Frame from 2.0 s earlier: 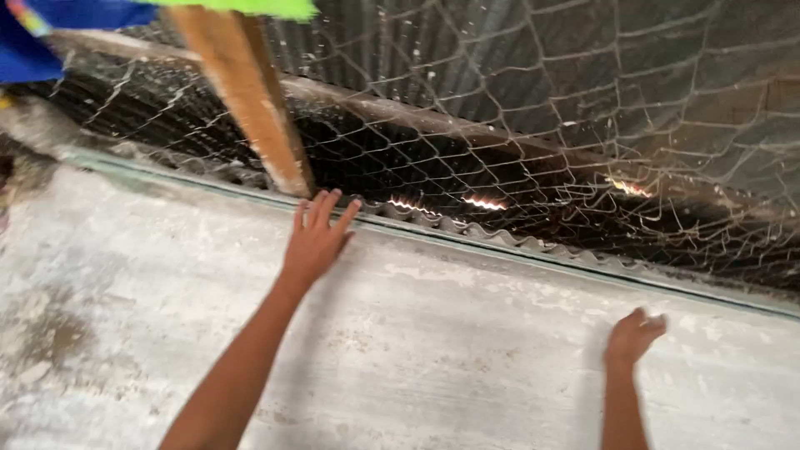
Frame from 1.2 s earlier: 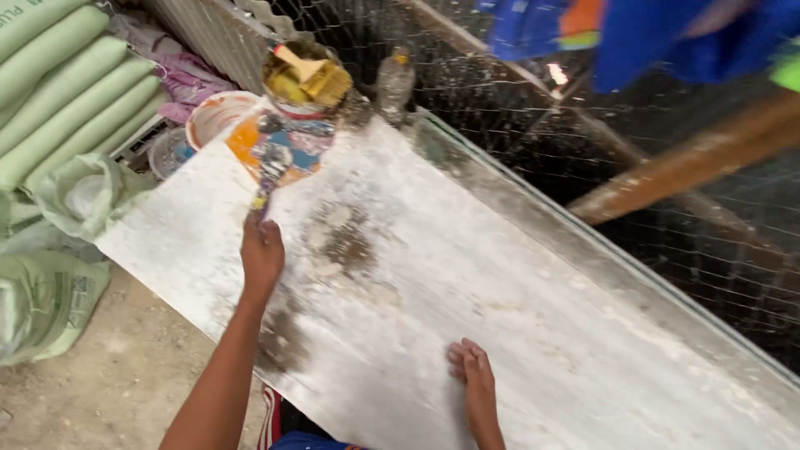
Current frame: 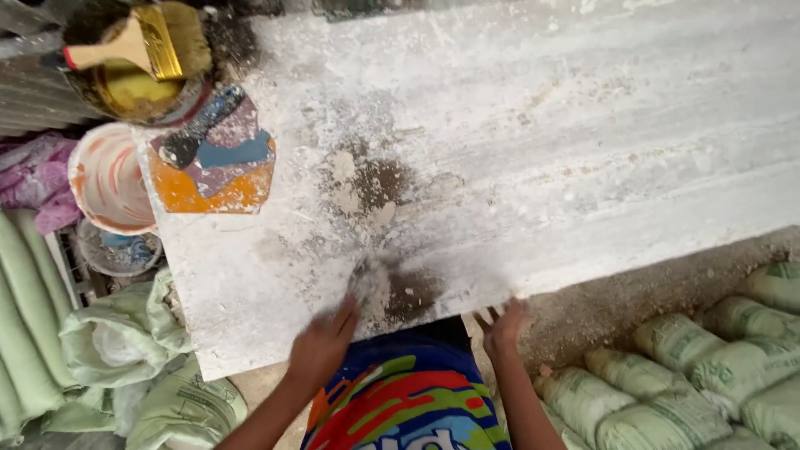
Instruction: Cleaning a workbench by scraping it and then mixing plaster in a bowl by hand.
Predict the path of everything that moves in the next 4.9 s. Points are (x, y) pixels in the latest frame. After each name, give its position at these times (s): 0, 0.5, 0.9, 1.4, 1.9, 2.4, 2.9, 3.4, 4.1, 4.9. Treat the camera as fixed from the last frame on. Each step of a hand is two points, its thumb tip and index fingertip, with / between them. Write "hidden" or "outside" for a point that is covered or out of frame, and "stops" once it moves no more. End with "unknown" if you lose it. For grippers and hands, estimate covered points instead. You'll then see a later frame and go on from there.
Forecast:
putty knife with purple and yellow handle: (360, 290) (397, 282) (415, 315) (325, 232) (352, 185) (372, 163) (481, 186) (309, 166) (296, 116) (296, 116)
flat orange plastic scraper: (206, 188) (206, 188) (206, 188) (206, 188) (206, 188) (206, 188) (206, 188) (206, 188) (232, 183) (218, 275)
left hand: (332, 332)/(354, 309) (376, 310)/(399, 293) (390, 347)/(409, 334) (300, 263)/(317, 248) (319, 212)/(349, 198) (326, 183)/(365, 172) (455, 210)/(471, 199) (305, 189)/(299, 185) (204, 190)/(198, 209) (197, 272)/(190, 265)
right hand: (517, 299)/(515, 295) (502, 299)/(482, 299) (508, 307)/(520, 301) (505, 234)/(531, 226) (514, 234)/(537, 222) (512, 231)/(534, 222) (512, 232)/(535, 223) (520, 227)/(540, 218) (295, 208)/(302, 177) (362, 264)/(360, 257)

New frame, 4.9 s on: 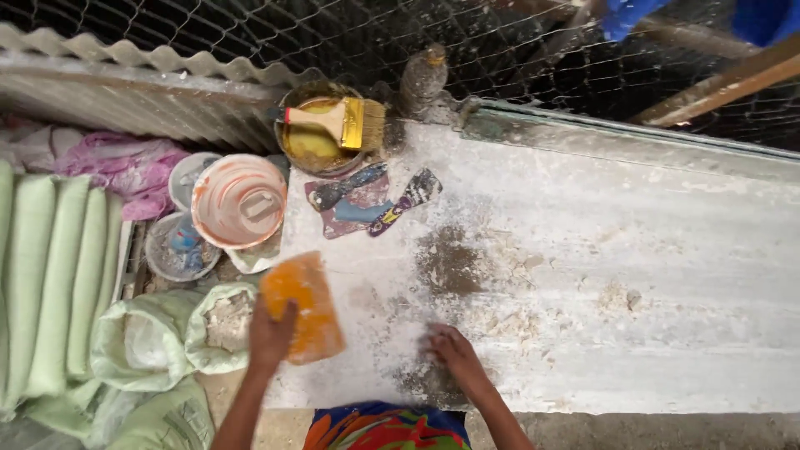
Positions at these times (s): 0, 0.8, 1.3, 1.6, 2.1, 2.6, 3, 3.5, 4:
flat orange plastic scraper: (304, 307) (411, 231) (534, 215) (460, 307) (362, 386) (570, 363) (618, 293) (490, 234) (665, 275)
left hand: (290, 300)/(281, 292) (411, 227)/(401, 228) (538, 223)/(529, 225) (460, 318)/(473, 346) (362, 390)/(366, 407) (572, 359)/(558, 341) (617, 279)/(615, 286) (495, 257)/(481, 248) (666, 276)/(665, 266)
right hand: (435, 335)/(426, 328) (562, 340)/(547, 327) (643, 318)/(642, 296) (639, 324)/(635, 295) (732, 379)/(730, 359) (745, 413)/(737, 394) (787, 381)/(776, 364) (775, 351)/(770, 329) (780, 355)/(774, 332)

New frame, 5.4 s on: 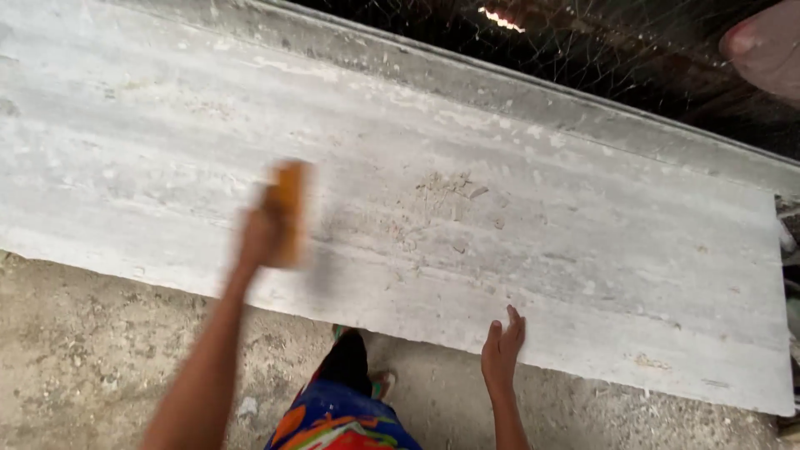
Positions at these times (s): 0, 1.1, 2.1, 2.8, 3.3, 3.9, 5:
flat orange plastic scraper: (288, 214) (451, 191) (396, 209) (415, 276) (465, 295) (660, 338) (734, 382)
left hand: (277, 216)/(276, 216) (462, 194)/(461, 192) (396, 206)/(389, 225) (423, 288)/(419, 296) (457, 300)/(454, 288) (656, 335)/(644, 317) (737, 382)/(708, 362)
right hand: (497, 323)/(509, 307) (507, 266)/(525, 256) (612, 297)/(614, 280) (656, 346)/(665, 333) (726, 389)/(721, 376) outside/(784, 377) outside/(779, 361)

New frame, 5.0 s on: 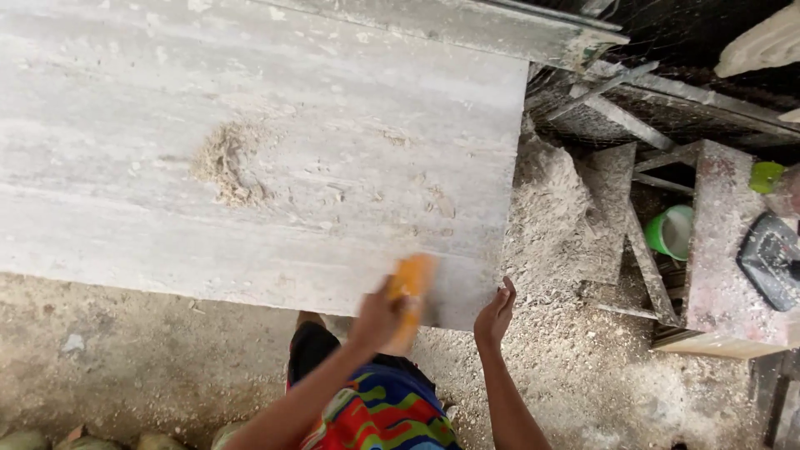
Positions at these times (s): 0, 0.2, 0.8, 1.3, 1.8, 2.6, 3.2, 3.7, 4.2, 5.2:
flat orange plastic scraper: (408, 300) (376, 285) (400, 264) (268, 194) (125, 111) (372, 109) (355, 224) (426, 182) (453, 226) (239, 264)
left hand: (402, 300)/(391, 280) (384, 291)/(366, 270) (381, 258)/(385, 243) (255, 186)/(255, 175) (123, 107)/(114, 99) (369, 102)/(364, 87) (352, 212)/(343, 202) (435, 174)/(423, 157) (463, 229)/(459, 206) (218, 267)/(232, 255)
right hand: (510, 288)/(507, 275) (516, 290)/(511, 277) (532, 286)/(547, 276) (492, 257)/(516, 245) (488, 252)/(513, 245) (486, 252)/(512, 243) (489, 257)/(515, 243) (499, 263)/(521, 247) (570, 338)/(573, 322) (406, 234)/(430, 212)

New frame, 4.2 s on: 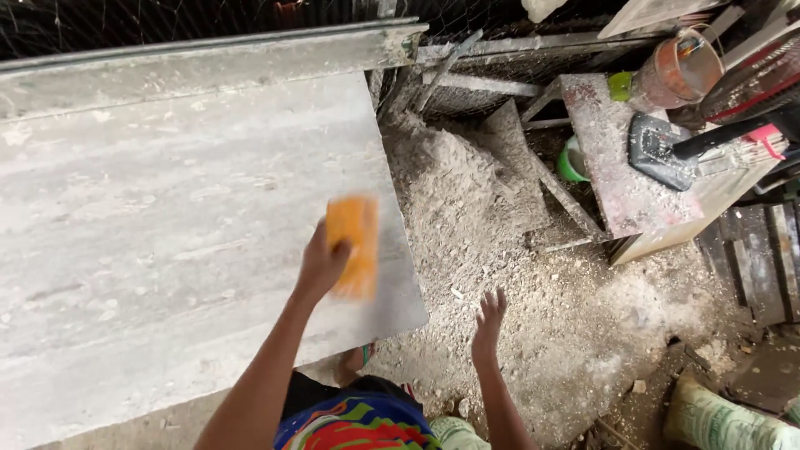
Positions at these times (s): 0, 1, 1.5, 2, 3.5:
flat orange plastic scraper: (352, 247) outside outside outside outside
left hand: (361, 246)/(351, 227) (101, 394)/(120, 374) outside outside outside
right hand: (493, 302)/(496, 286) (310, 273)/(324, 244) outside outside outside

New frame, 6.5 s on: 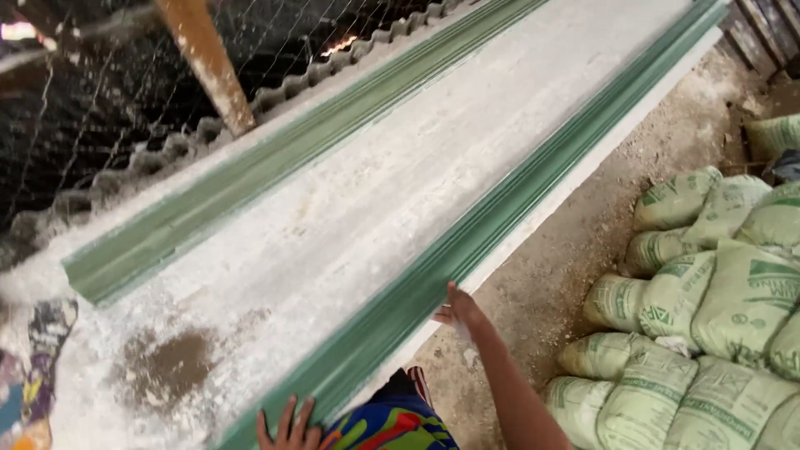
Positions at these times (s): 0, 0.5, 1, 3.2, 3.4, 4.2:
long dark green cornice mould: (494, 219) (437, 261) (439, 260) (530, 180) stops
long olive green cornice mould: (312, 131) (312, 131) (312, 131) (436, 133) (427, 140) (332, 191)
left hand: (322, 426)/(317, 434) (317, 405)/(315, 416) (319, 406)/(315, 419) unknown
right hand: (456, 284)/(448, 293) (459, 272)/(457, 301) (458, 273)/(468, 296) (363, 225)/(364, 239) (400, 195)/(395, 213) (418, 183)/(420, 199)

